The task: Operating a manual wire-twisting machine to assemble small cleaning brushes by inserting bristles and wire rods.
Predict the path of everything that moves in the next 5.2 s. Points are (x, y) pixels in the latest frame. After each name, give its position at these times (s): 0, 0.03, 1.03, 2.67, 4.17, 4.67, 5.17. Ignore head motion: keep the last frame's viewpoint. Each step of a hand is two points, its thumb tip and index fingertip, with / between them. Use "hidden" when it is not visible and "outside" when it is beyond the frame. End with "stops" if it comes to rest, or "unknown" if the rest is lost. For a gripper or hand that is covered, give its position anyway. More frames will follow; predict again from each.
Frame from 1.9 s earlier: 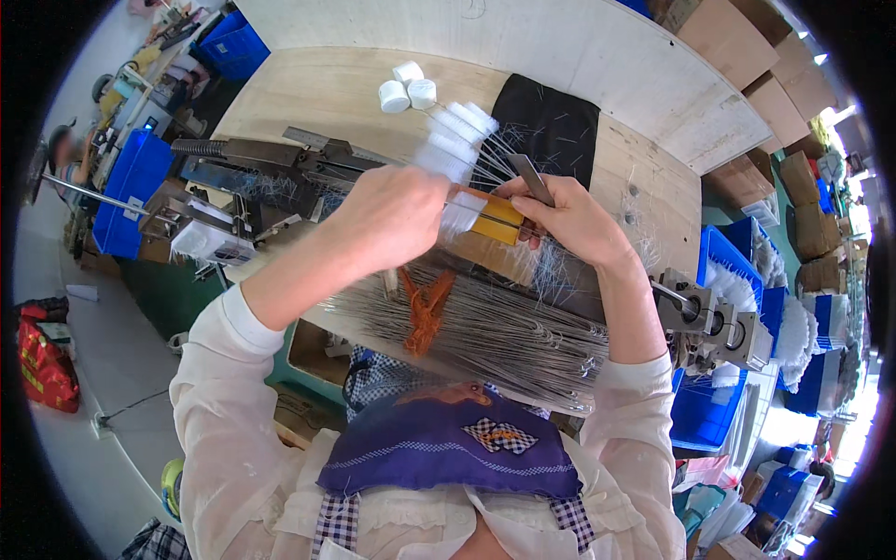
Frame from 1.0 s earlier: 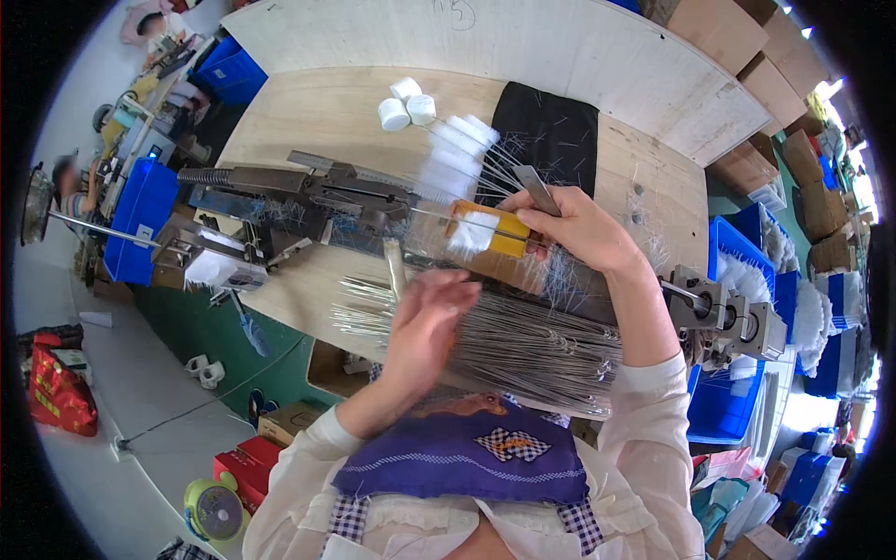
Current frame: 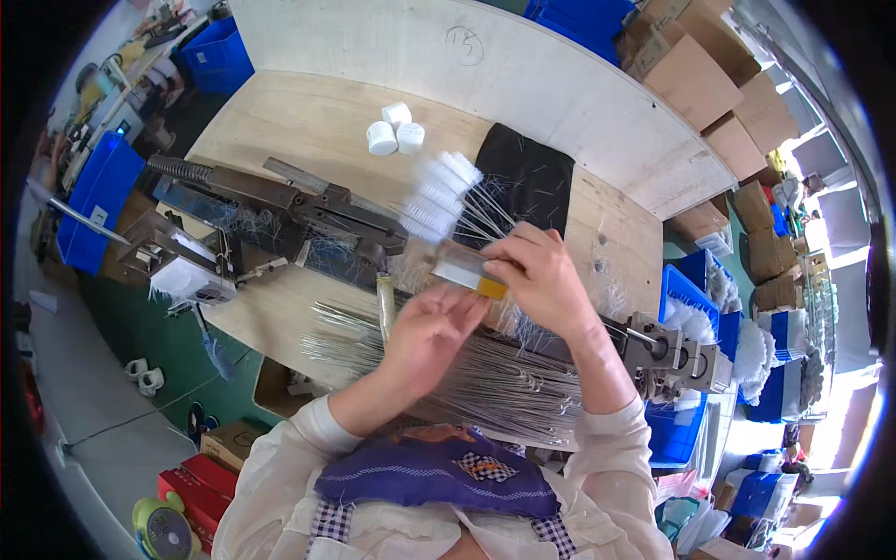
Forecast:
yellow grooved block: (476, 276) (472, 271) (453, 257) (474, 312) stops
short steel ruler: (473, 259) (468, 255) (457, 252) hidden (574, 336) (665, 289) (437, 265)
clamp lever handle: (385, 305) (385, 305) (385, 305) (385, 305) (323, 269) (305, 273) (305, 273)
looped wire rod: hidden hidden hidden hidden (357, 343) (578, 346) (592, 315)
left hand: (461, 331)/(459, 301) (456, 328)/(453, 297) (443, 313)/(457, 260) (259, 329)/(217, 299) (272, 270)/(280, 305) (541, 354)/(519, 360) (350, 286)/(377, 295)
right hand: (496, 265)/(493, 259) (486, 262)/(484, 256) (489, 262)/(480, 250) (615, 392)/(622, 384) (585, 338)/(582, 326) (635, 285)/(642, 282) (454, 276)/(448, 255)

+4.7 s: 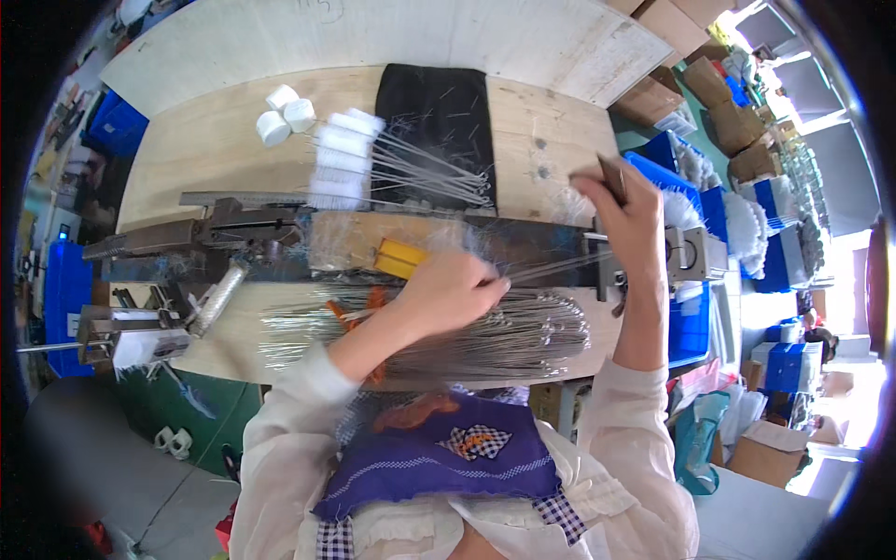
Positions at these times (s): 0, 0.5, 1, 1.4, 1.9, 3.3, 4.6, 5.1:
yellow grooved block: (402, 259) (402, 259) (402, 259) (407, 270) (514, 221) (358, 215) (353, 211) (417, 255)
short steel ruler: (613, 181) (342, 237) hidden hidden hidden (358, 217) (353, 215) (471, 318)
clamp lever handle: (217, 298) (217, 298) (311, 291) (334, 300) stops
looped wire rod: (521, 274) (495, 236) (462, 233) (479, 232) stops
white bristle tuft: hidden hidden hidden hidden (303, 274) (339, 230) (338, 224) (381, 229)
left hand: (495, 290)/(476, 303) (266, 291)/(300, 288) (349, 294)/(342, 295) (207, 299)/(225, 298) (321, 303)/(337, 331) (292, 239)/(365, 211) (283, 224)/(347, 213) (393, 260)/(400, 249)
right hand: (574, 185)/(583, 181) (364, 241)/(350, 223) (366, 242)/(346, 231) (438, 265)/(433, 256) (528, 211)/(535, 208) (392, 255)/(365, 225) (394, 251)/(392, 231) (497, 315)/(489, 305)

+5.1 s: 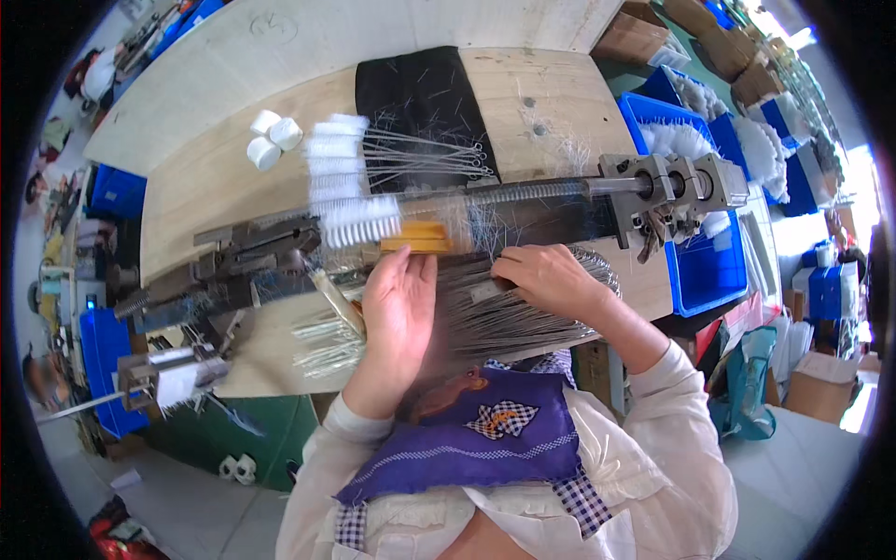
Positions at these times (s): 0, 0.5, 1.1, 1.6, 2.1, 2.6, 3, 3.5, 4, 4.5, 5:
yellow grooved block: (416, 238) (397, 242) (397, 242) (397, 242) (397, 242) (397, 242) (416, 244) (434, 247) (447, 249) (519, 168) (393, 213)
short steel ruler: (490, 290) (539, 261) (774, 177) (525, 204) (461, 215) (390, 230) (333, 245) (404, 212) (482, 182) (554, 159) (410, 183)
clamp lever handle: (336, 301) (336, 301) (336, 301) (350, 291) (234, 322) (234, 322) (234, 322) (326, 298) stops
looped wire rod: (476, 200) (476, 200) (476, 200) (476, 200) (401, 164) hidden hidden hidden hidden hidden hidden
white bristle tuft: (360, 224) (360, 224) (360, 224) (360, 224) (327, 179) hidden hidden hidden hidden hidden hidden
looped wire rod: hidden hidden (598, 238) (365, 249) (294, 387) (500, 216) (472, 201) (452, 202) (467, 201) stops
white bristle tuft: hidden hidden hidden hidden hidden hidden hidden hidden hidden (476, 187) (378, 209)
left hand: (396, 249)/(401, 237) (231, 411)/(190, 417) (358, 364)/(280, 313) (397, 310)/(415, 329) (304, 393)/(335, 396) (487, 230)/(477, 244) (310, 308)/(335, 295) (358, 304)/(354, 302) (235, 338)/(250, 339) (470, 201)/(478, 226) (359, 230)/(388, 254)
right hand: (516, 282)/(505, 273) (548, 259)/(538, 247) (720, 165)/(719, 155) (542, 202)/(527, 185) (484, 185)/(469, 172) (581, 160)/(575, 153) (355, 241)/(336, 223) (353, 228)/(342, 221) (467, 238)/(465, 222) (531, 153)/(539, 148) (418, 205)/(399, 197)

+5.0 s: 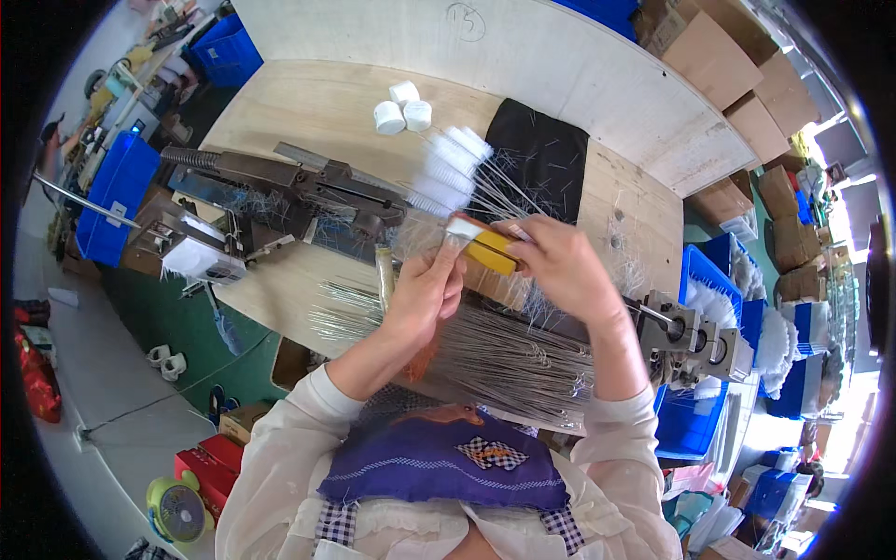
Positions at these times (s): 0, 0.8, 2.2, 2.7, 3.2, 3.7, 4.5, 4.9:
yellow grooved block: (486, 245) (445, 226) (453, 221) (485, 264) (488, 276) stops
short steel ruler: (515, 231) (473, 219) (449, 223) (513, 331) (530, 353) (589, 338) (589, 302) (580, 308)
clamp lever handle: (385, 280) (385, 280) (385, 280) (385, 280) (385, 280) (385, 280) (414, 279) (333, 257)
white bristle tuft: (461, 231) (453, 241) (442, 231) (475, 244) stops
looped wire rod: hidden hidden hidden hidden hidden hidden (412, 275) (306, 292)
left hand: (447, 241)/(459, 274) (389, 226)/(460, 227) (374, 214)/(449, 216) (450, 265)/(462, 255) (280, 322)/(250, 286) (241, 320)/(205, 304) (427, 315)/(437, 338) (269, 270)/(272, 296)
right hand: (512, 252)/(500, 236) (496, 228)/(494, 221) (487, 264)/(481, 229) (537, 342)/(538, 325) (547, 361)/(548, 347) (583, 347)/(588, 343) (610, 303)/(604, 284) (603, 313)/(600, 294)

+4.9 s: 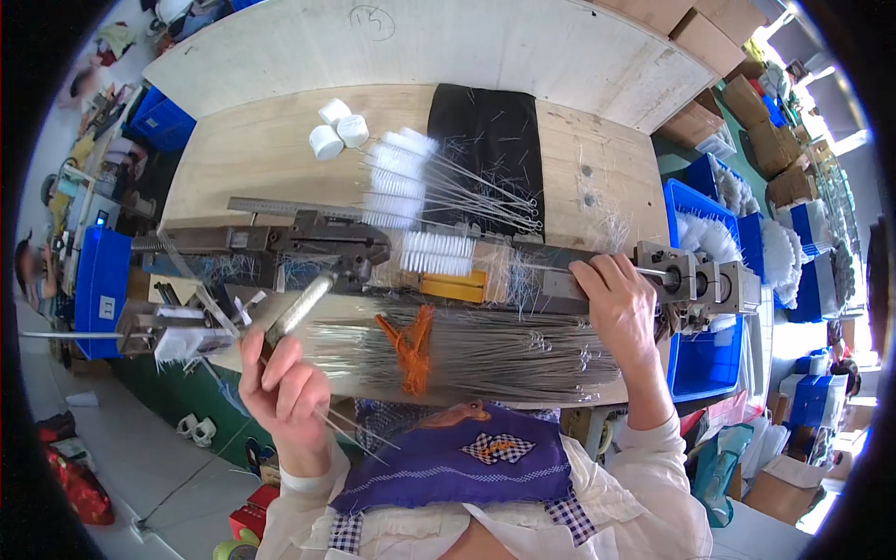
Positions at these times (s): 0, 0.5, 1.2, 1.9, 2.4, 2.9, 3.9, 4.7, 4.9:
yellow grooved block: (454, 286) (454, 286) (454, 286) (454, 286) (440, 284) (552, 230) (446, 258) (379, 244) (384, 242)
short steel ruler: (563, 286) (562, 287) (664, 250) (386, 252) (486, 236) (590, 225) (478, 200) (415, 241) (413, 239)
clamp lever handle: (298, 308) (293, 307) (306, 318) (292, 302) (363, 316) stops
looped wire rod: (273, 364) (338, 299) (545, 281) (512, 257) (502, 257) stops
white bristle tuft: hidden hidden hidden hidden hidden (254, 326) (425, 248) (409, 257) (410, 256)
left hand: (243, 340)/(252, 365) (300, 335)/(299, 335) (529, 294)/(515, 296) (265, 287)/(319, 283) (250, 320)/(279, 324) (272, 334)/(293, 345) (417, 254)/(455, 264) (336, 256)/(415, 235) (339, 252)/(415, 234)
right hand: (589, 285)/(580, 266) (585, 292)/(577, 272) (629, 244)/(627, 231) (403, 251)/(396, 244) (478, 285)/(470, 275) (576, 228)/(582, 223) (472, 232)/(464, 230) (456, 243)/(446, 233) (459, 243)/(450, 232)

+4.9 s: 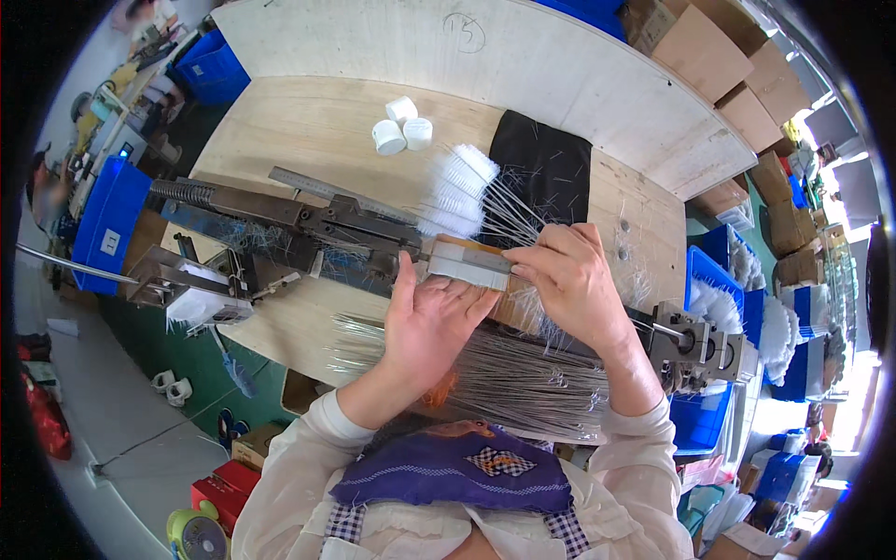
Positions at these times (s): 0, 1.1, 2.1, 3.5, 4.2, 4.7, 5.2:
yellow grooved block: (470, 258) (520, 317) (516, 323) (516, 323) (516, 323) (476, 307) (610, 334)
short steel ruler: (479, 258) (545, 378) (773, 441) (702, 286) (441, 260) (544, 300) (634, 336)
clamp lever handle: (406, 321) (406, 321) (406, 321) (406, 321) (350, 295) (410, 324) (410, 324)
looped wire rod: hidden hidden (679, 410) (589, 335) (577, 302) (557, 290) (557, 290)
left hand: (399, 252)/(477, 252) (479, 312)/(485, 297) (413, 418)/(377, 349) (576, 344)/(557, 351) (348, 276)/(397, 292) (262, 292)/(293, 301) (377, 330)/(395, 348)
right hand: (522, 272)/(516, 259) (562, 379)/(561, 361) (765, 419)/(754, 408) (678, 284)/(678, 276) (465, 263)/(459, 255) (507, 302)/(499, 287) (613, 327)/(619, 315)

